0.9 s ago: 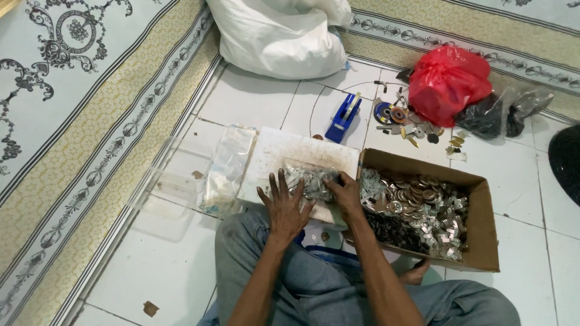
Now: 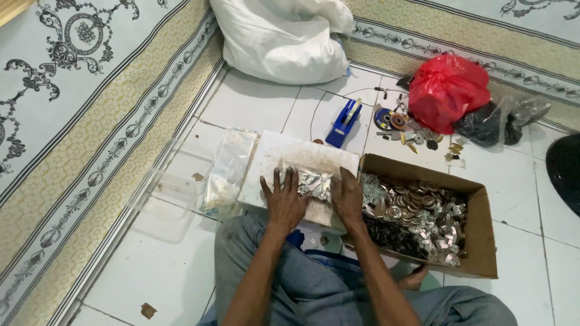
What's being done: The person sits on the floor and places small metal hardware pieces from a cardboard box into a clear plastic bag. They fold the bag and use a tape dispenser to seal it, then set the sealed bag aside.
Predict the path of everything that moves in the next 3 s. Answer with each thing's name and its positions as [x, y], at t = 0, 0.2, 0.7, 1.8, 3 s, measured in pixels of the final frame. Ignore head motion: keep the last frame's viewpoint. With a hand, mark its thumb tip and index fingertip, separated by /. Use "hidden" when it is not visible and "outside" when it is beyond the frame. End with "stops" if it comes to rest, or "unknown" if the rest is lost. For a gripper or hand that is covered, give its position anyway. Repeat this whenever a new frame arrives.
left hand: [312, 194]/[297, 172] [313, 206]/[307, 175] [315, 207]/[296, 172] [293, 181]/[283, 182] [291, 179]/[283, 175]
right hand: [333, 180]/[339, 169] [317, 195]/[321, 176] [324, 188]/[334, 177] [326, 185]/[327, 184] [333, 182]/[337, 179]

